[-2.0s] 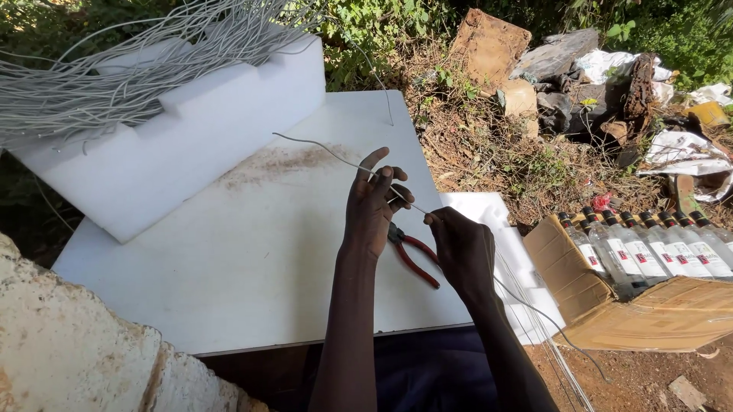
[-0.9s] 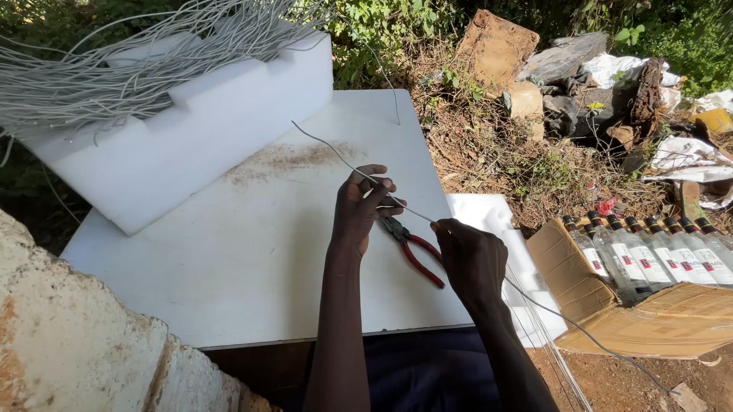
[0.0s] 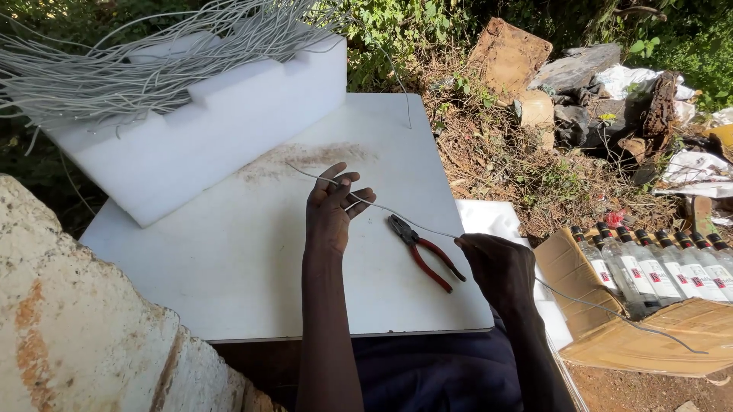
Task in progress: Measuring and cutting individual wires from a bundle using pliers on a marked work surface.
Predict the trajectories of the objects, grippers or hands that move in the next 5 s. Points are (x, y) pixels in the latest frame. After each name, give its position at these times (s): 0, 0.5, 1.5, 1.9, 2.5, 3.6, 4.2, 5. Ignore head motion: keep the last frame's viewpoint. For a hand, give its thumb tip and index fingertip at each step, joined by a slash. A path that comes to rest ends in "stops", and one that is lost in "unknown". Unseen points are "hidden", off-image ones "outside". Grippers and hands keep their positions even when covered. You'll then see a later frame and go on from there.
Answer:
long grey wire: (460, 239) (458, 239) (454, 237) (457, 246) (460, 247) (450, 224) (449, 231) (451, 225)
left hand: (345, 181)/(344, 166) (343, 181)/(342, 166) (302, 183)/(318, 184) (292, 175)/(301, 162) (288, 178)/(293, 162) (350, 169)/(361, 161) (366, 173)/(367, 165) (377, 165)/(400, 180)

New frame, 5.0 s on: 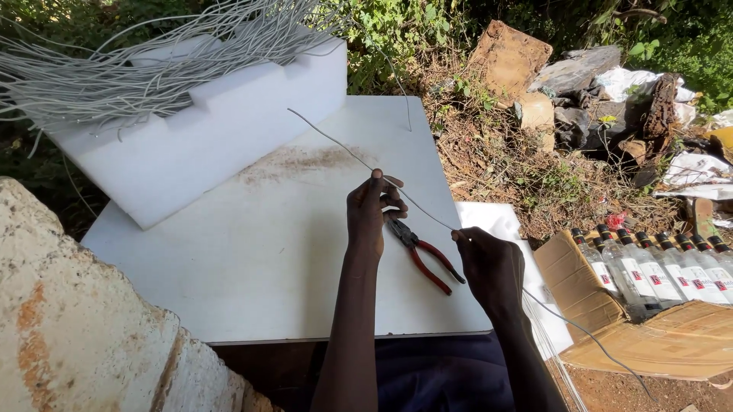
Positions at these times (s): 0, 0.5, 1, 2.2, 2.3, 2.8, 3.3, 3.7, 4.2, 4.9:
long grey wire: (451, 228) (444, 225) (447, 216) (435, 213) (435, 212) (431, 212) (438, 194) (433, 197) (430, 190) (415, 176)
left hand: (378, 168)/(401, 183) (368, 168)/(390, 181) (404, 171)/(407, 167) (427, 190)/(431, 184) (427, 188)/(431, 184) (411, 182)/(418, 181) (422, 170)/(439, 195) (407, 169)/(429, 192) (430, 176)/(438, 183) (415, 168)/(433, 189)
right hand: (458, 235)/(456, 244) (454, 232)/(448, 239) (456, 224)/(452, 235) (448, 219)/(445, 233) (448, 219)/(446, 233) (444, 225)/(436, 236) (453, 209)/(451, 218) (446, 208)/(440, 216) (451, 212)/(439, 220) (458, 220)/(446, 222)

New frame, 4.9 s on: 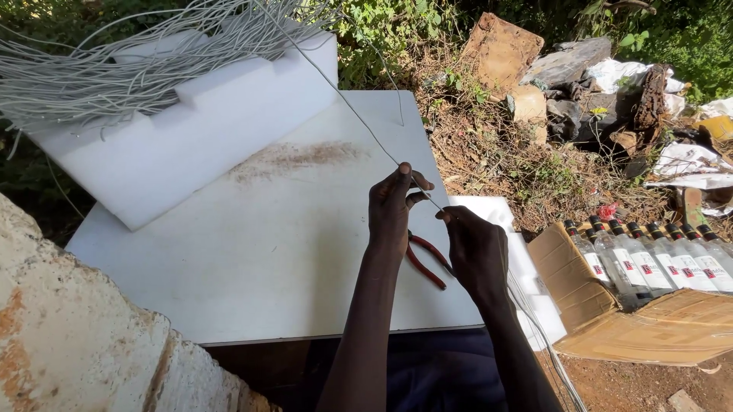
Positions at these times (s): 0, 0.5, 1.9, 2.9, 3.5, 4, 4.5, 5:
long grey wire: (407, 172) (404, 171) (395, 173) (399, 165) (393, 168) (411, 167) (395, 161) (410, 165)
left hand: (406, 163)/(425, 184) (401, 160)/(423, 183) (395, 164)/(410, 180) (409, 165)/(424, 183) (403, 168)/(418, 180) (425, 174)/(441, 192) (409, 164)/(426, 183) (441, 190)/(444, 187)
right hand: (451, 215)/(439, 217) (448, 215)/(441, 219) (429, 211)/(429, 228) (434, 201)/(455, 241) (439, 216)/(434, 232) (448, 208)/(439, 210) (432, 207)/(427, 225) (437, 205)/(434, 214)

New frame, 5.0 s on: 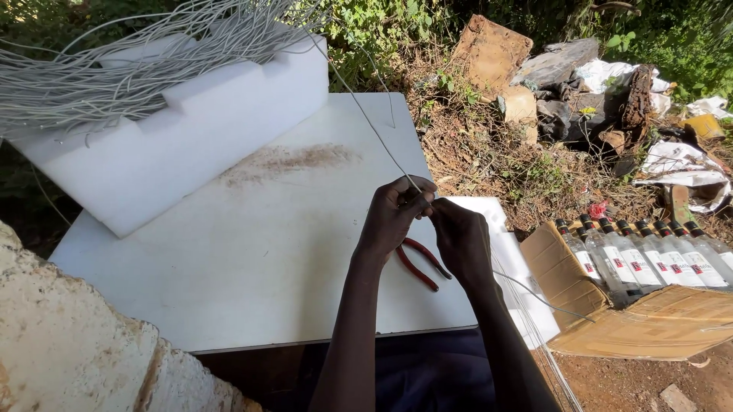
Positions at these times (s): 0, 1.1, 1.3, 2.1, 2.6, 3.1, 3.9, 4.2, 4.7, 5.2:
long grey wire: (400, 167) (380, 167) (387, 161) (381, 160) (385, 157) (394, 158) (379, 158) (345, 156) (345, 157) (316, 159)
left hand: (431, 192)/(434, 189) (405, 177)/(421, 191) (412, 175)/(430, 196) (399, 175)/(419, 200) (403, 175)/(410, 183) (413, 177)/(424, 188) (385, 167)/(401, 163) (348, 161)/(369, 165) (350, 162)/(367, 175) (320, 163)/(341, 168)
right hand: (427, 207)/(424, 216) (428, 205)/(421, 215) (432, 205)/(423, 215) (416, 207)/(408, 225) (418, 209)/(409, 219) (429, 207)/(415, 220) (416, 219)/(402, 236) (403, 225)/(406, 254) (402, 221)/(416, 258) (407, 231)/(403, 261)

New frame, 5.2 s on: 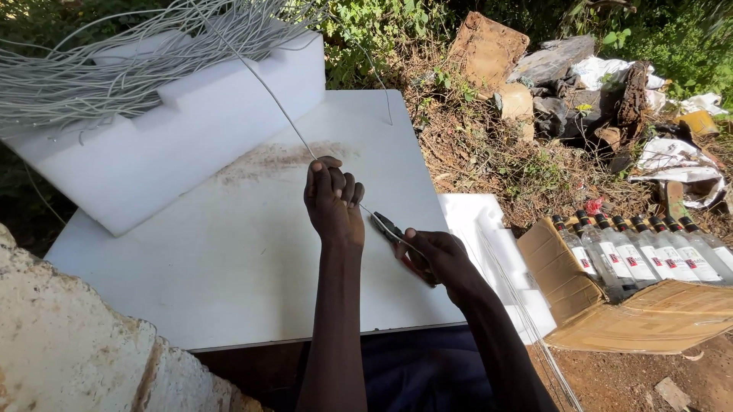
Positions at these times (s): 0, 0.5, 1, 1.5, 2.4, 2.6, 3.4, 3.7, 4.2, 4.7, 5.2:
long grey wire: (314, 157) (304, 160) (276, 164) (262, 166) (241, 170) (249, 169) (229, 179) (218, 179) (231, 181) (231, 182) (266, 161)
left hand: (318, 161)/(339, 166) (309, 164)/(333, 173) (276, 169)/(301, 175) (264, 169)/(290, 180) (249, 176)/(271, 182) (256, 173)/(277, 180) (246, 184)/(264, 186) (236, 184)/(254, 185) (253, 184)/(269, 184) (255, 185)/(264, 177) (284, 160)/(297, 156)
right hand: (405, 228)/(401, 258) (387, 234)/(382, 256) (390, 254)/(385, 274) (378, 246)/(387, 274) (377, 252)/(377, 270) (374, 252)/(376, 269) (387, 247)/(387, 262) (378, 255)/(383, 265) (393, 243)/(396, 257) (393, 240)/(393, 248) (381, 227)/(384, 239)

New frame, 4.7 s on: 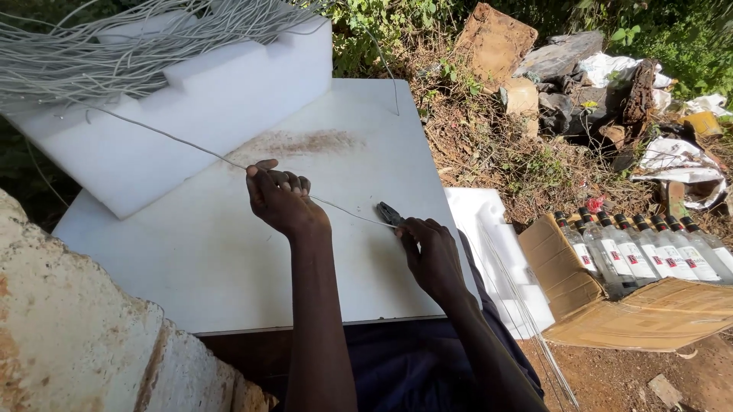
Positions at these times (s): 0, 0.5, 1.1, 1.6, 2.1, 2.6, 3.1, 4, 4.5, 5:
long grey wire: (238, 165) (275, 144) (272, 154) (269, 155) (263, 165) (264, 164) (299, 151) (312, 138) (293, 150) (284, 151)
left hand: (262, 168)/(271, 160) (293, 143)/(307, 140) (295, 156)/(308, 156) (291, 155)/(306, 158) (282, 163)/(294, 159) (274, 164)/(291, 155) (309, 151)/(327, 137) (319, 140)/(349, 141) (300, 148)/(328, 147) (291, 150)/(318, 149)
right hand: (399, 229)/(398, 237) (387, 216)/(389, 227) (392, 216)/(387, 235) (389, 223)/(390, 246) (409, 214)/(395, 229) (383, 241)/(384, 251) (387, 208)/(378, 206) (384, 193)/(378, 203) (379, 193)/(368, 202) (371, 192)/(363, 204)

